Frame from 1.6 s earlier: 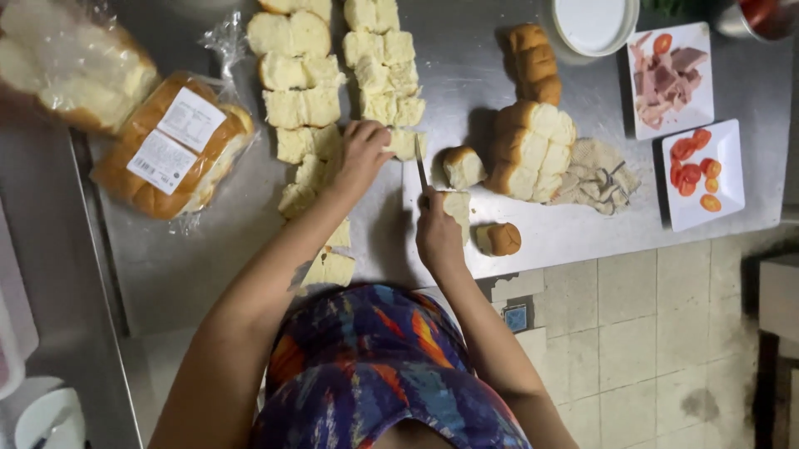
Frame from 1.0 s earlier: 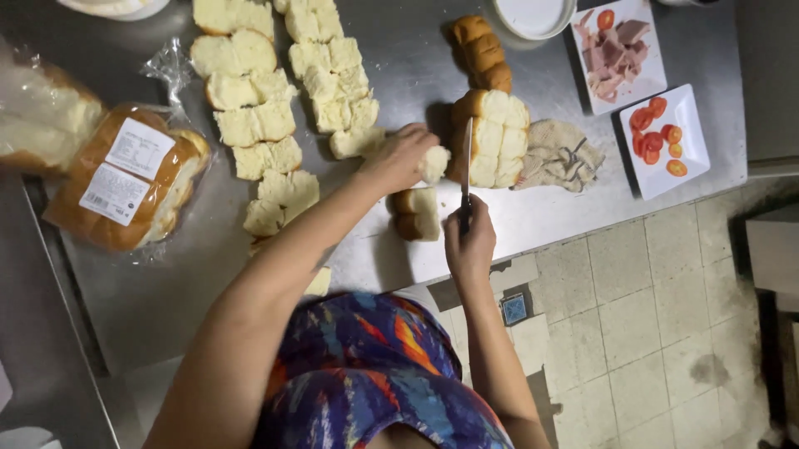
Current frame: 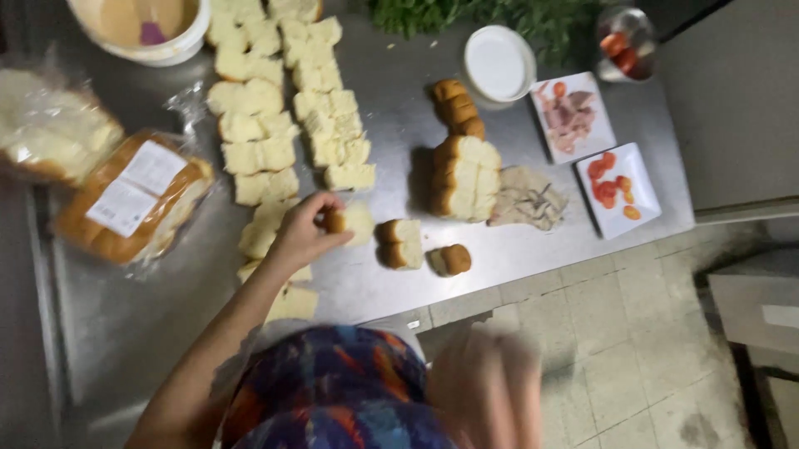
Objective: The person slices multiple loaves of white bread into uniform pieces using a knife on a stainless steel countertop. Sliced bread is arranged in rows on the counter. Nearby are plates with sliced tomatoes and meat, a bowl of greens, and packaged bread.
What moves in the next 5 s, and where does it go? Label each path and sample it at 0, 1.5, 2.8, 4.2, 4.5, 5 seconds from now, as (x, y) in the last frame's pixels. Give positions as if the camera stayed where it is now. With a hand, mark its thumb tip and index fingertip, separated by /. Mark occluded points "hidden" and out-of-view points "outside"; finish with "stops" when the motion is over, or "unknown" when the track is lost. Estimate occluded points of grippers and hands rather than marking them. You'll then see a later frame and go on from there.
black-handled knife: hidden (378, 248) (437, 209) (406, 245) (465, 260) (454, 265)
small bread roll: (351, 222) (362, 216) (355, 198) stops
small bread roll: (399, 232) (399, 232) (387, 230) (366, 224) stops
small bread roll: (401, 256) (401, 256) (430, 237) (436, 238) (444, 239) (433, 256)
left hand: (350, 234)/(341, 210) (350, 228)/(351, 216) (375, 244)/(388, 226) (360, 245)/(356, 228) (437, 265)/(439, 241) (425, 267)/(431, 255)
right hand: (473, 378)/(466, 389) (387, 280)/(384, 252) (420, 245)/(439, 222) (411, 274)/(412, 257) (469, 294)/(471, 271) (469, 298)/(459, 277)

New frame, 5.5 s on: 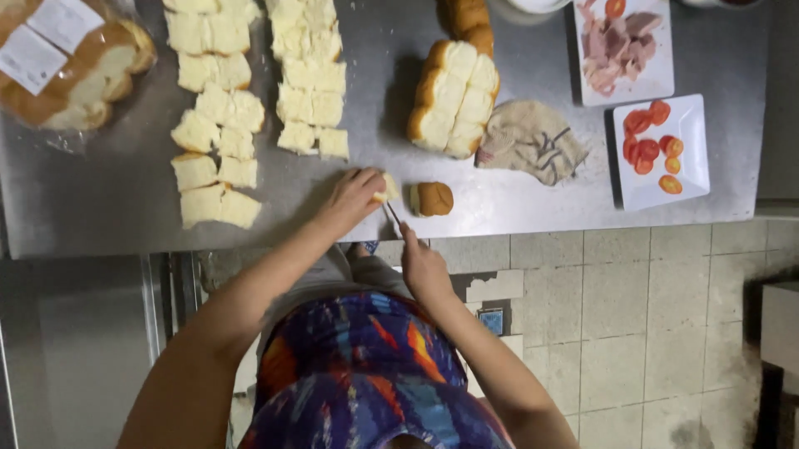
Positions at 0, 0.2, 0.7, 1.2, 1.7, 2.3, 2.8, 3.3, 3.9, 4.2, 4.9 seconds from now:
black-handled knife: (395, 216) (390, 220) (419, 227) (449, 238) (401, 216) (405, 223) (373, 205) (228, 98) (207, 88) (337, 133) (300, 30)
small bread roll: (385, 188) (375, 193) (315, 174) (301, 175) stops
small bread roll: (432, 198) (432, 198) (432, 198) (419, 210) (398, 212) (387, 209) (291, 210) stops
left hand: (378, 207)/(382, 195) (352, 207)/(360, 199) (327, 199)/(317, 181) (420, 226)/(416, 194) (391, 229)/(390, 205) (370, 230)/(373, 199) (274, 229)/(251, 201) (198, 138)/(178, 129) (169, 140)/(147, 125) (210, 196)/(182, 144) (259, 147)/(219, 99)
right hand: (409, 257)/(402, 231) (407, 257)/(397, 231) (419, 253)/(415, 224) (453, 276)/(454, 253) (416, 258)/(412, 235) (418, 256)/(412, 234) (379, 234)/(378, 214) (233, 131)/(242, 116) (218, 121)/(217, 98) (330, 159)/(333, 135) (301, 65)/(303, 32)

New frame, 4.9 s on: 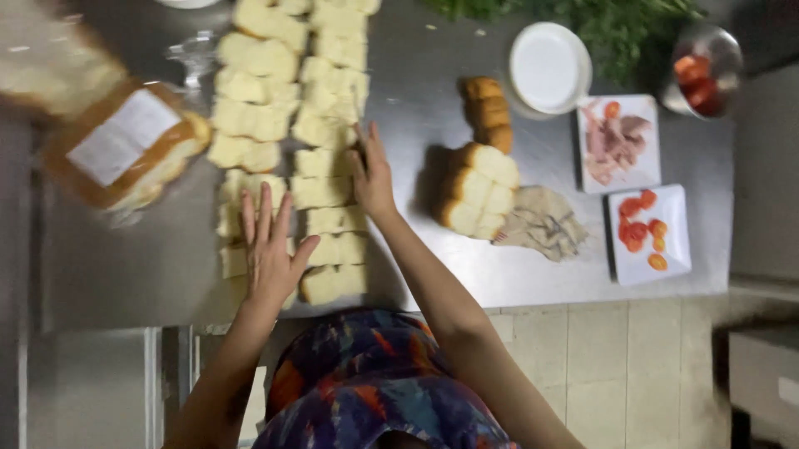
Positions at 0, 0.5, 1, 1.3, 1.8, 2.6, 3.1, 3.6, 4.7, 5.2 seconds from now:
black-handled knife: (360, 125) (542, 220) outside (560, 176) (591, 227) (574, 201) (544, 202) (509, 203) (418, 126) (452, 137)
beige striped cloth: (543, 223) (543, 234) (770, 181) (698, 154) stops
block of bread rolls: (478, 191) (478, 190) (475, 189) (477, 191) (536, 214) (572, 226) stops
small bread roll: hidden hidden hidden hidden (481, 195) (504, 232) (495, 214) (466, 194) (419, 131) (427, 100)
small bread roll: hidden hidden hidden hidden (490, 201) (505, 249) (506, 222) (470, 231) hidden (457, 209)
small bread roll: hidden hidden hidden hidden (439, 222) (433, 258) (456, 246) (447, 253) stops
small bread roll: hidden hidden hidden hidden (470, 230) (463, 277) (486, 253) (466, 272) stops
small bread roll: hidden hidden hidden hidden (468, 161) (534, 187) (521, 197) (508, 207) stops
small bread roll: hidden hidden hidden hidden (497, 173) (531, 217) (525, 224) (519, 230) stops
left hand: (323, 236)/(291, 193) (492, 199)/(457, 157) (497, 196)/(460, 164) (494, 192)/(461, 165) (470, 191)/(445, 189) (494, 252)/(497, 201) (498, 230)/(476, 191) (479, 202)/(434, 174) (404, 151)/(405, 128) (414, 116)/(418, 83)
right hand: (356, 154)/(363, 127) (528, 238)/(548, 225) (788, 187)/outside (544, 198)/(559, 176) (574, 218)/(568, 205) (548, 201)/(547, 198) (497, 232)/(514, 226) (477, 238)/(495, 207) (432, 171)/(427, 149) (457, 161)/(458, 151)

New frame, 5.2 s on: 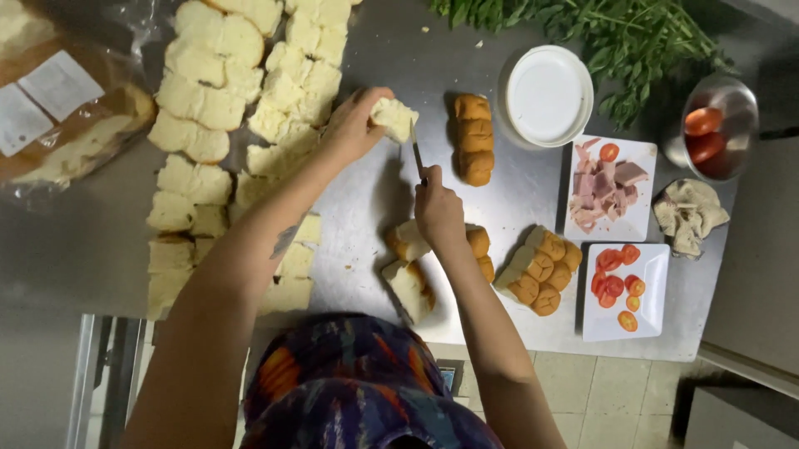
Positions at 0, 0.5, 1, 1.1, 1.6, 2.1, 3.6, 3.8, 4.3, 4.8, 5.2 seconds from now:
black-handled knife: (418, 162) (443, 149) (500, 206) (492, 220) (410, 204) (387, 142) (436, 239) (450, 227) (427, 251) (380, 182) (399, 212)
small bread roll: (393, 118) (387, 58) (382, 39) (382, 39) (382, 39) (382, 39) hidden hidden hidden hidden hidden
small bread roll: (409, 238) (409, 238) (409, 238) (416, 250) (394, 165) (396, 158) (378, 66) stops
small bread roll: (402, 278) (402, 278) (402, 278) (402, 278) (402, 278) (402, 278) (405, 250) (408, 247) (385, 205) (387, 199) (393, 179)
small bread roll: (416, 304) (416, 304) (416, 304) (416, 304) (416, 304) hidden (428, 244) (432, 246) (443, 247) stops
left hand: (382, 131)/(391, 97) (384, 81)/(395, 65) (408, 249)/(438, 221) (393, 259)/(430, 243) (371, 185)/(390, 143) (377, 177)/(386, 160) (400, 276)/(416, 244) (400, 259)/(421, 241) (374, 225)/(382, 188) (369, 220)/(376, 195) (370, 194)/(381, 166)
right hand: (420, 189)/(423, 179) (440, 177)/(444, 166) (487, 238)/(502, 221) (483, 251)/(495, 230) (412, 243)/(416, 220) (388, 194)/(391, 182) (421, 287)/(455, 241) (419, 264)/(456, 235) (422, 265)/(433, 243) (390, 243)/(392, 228) (402, 248)/(401, 229)

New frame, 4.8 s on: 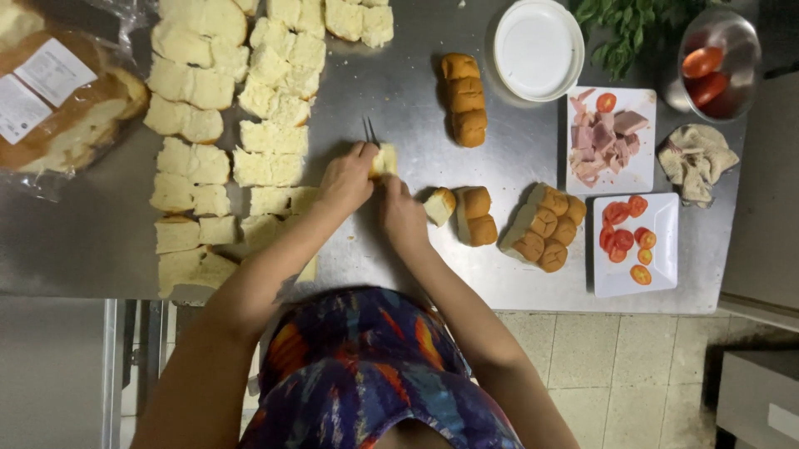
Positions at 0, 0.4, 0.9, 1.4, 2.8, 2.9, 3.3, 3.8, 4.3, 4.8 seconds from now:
black-handled knife: (373, 140) (395, 168) (388, 76) (474, 191) (389, 124) (393, 126) (508, 210) (481, 222) (404, 158) (396, 182)
small bread roll: (383, 160) (386, 134) (369, 50) stops
small bread roll: (438, 206) (438, 206) (437, 195) (435, 184) (360, 89) stops
small bread roll: (473, 202) (473, 202) (473, 202) (473, 202) (473, 202) (473, 202) (478, 209) (417, 180) (416, 177) (366, 140)
small bread roll: (479, 231) (479, 231) (479, 231) (479, 231) (479, 231) (479, 231) (477, 232) (493, 215) stops
left hand: (367, 182)/(372, 156) (365, 153)/(373, 122) (344, 66)/(340, 21) (426, 204)/(430, 182) (343, 108)/(340, 89) (345, 110)/(345, 92) (452, 211)/(492, 203) (416, 193)/(410, 167) (397, 195)/(404, 174) (350, 156)/(346, 134)
right hand: (390, 202)/(390, 187) (402, 204)/(399, 186) (395, 109)/(396, 94) (475, 232)/(481, 217) (396, 168)/(394, 146) (401, 175)/(403, 143) (467, 239)/(525, 220) (469, 231)/(480, 211) (415, 211)/(415, 196) (403, 217)/(405, 202)

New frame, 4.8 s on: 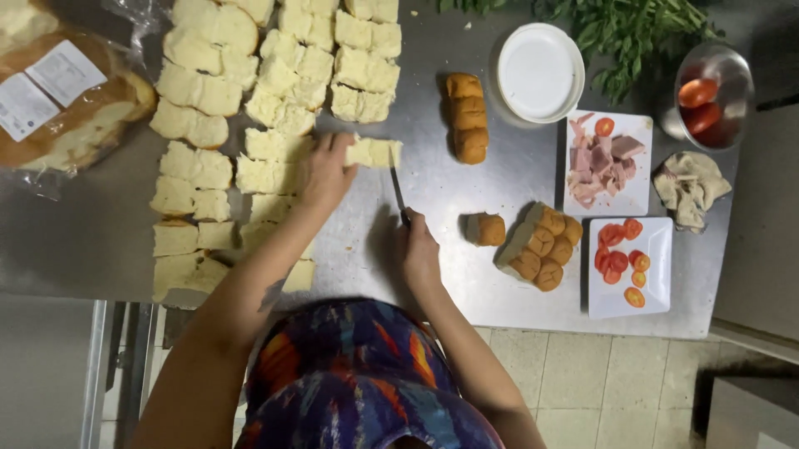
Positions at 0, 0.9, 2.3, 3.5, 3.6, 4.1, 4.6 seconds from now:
black-handled knife: (398, 195) (493, 261) (381, 213) (489, 194) (506, 208) (447, 240) (412, 203)
strip of bread rolls: (467, 117) (467, 117) (467, 117) (471, 211) (481, 207) (495, 221) (495, 221)
small bread roll: (372, 152) (384, 128) stops
small bread roll: (486, 229) (466, 224) (352, 172) (370, 142) stops
small bread roll: hidden hidden hidden (450, 207) (440, 210) (418, 219) (419, 220)
left hand: (354, 167)/(351, 145) (457, 238)/(469, 218) (328, 186)/(326, 174) (454, 227)/(457, 195) (442, 228)/(448, 199) (422, 237)/(416, 204) (411, 237)/(411, 217)
right hand: (404, 229)/(406, 214) (489, 295)/(497, 278) (394, 249)/(395, 230) (461, 230)/(495, 191) (469, 216)/(494, 189) (451, 283)/(454, 261) (424, 258)/(426, 244)

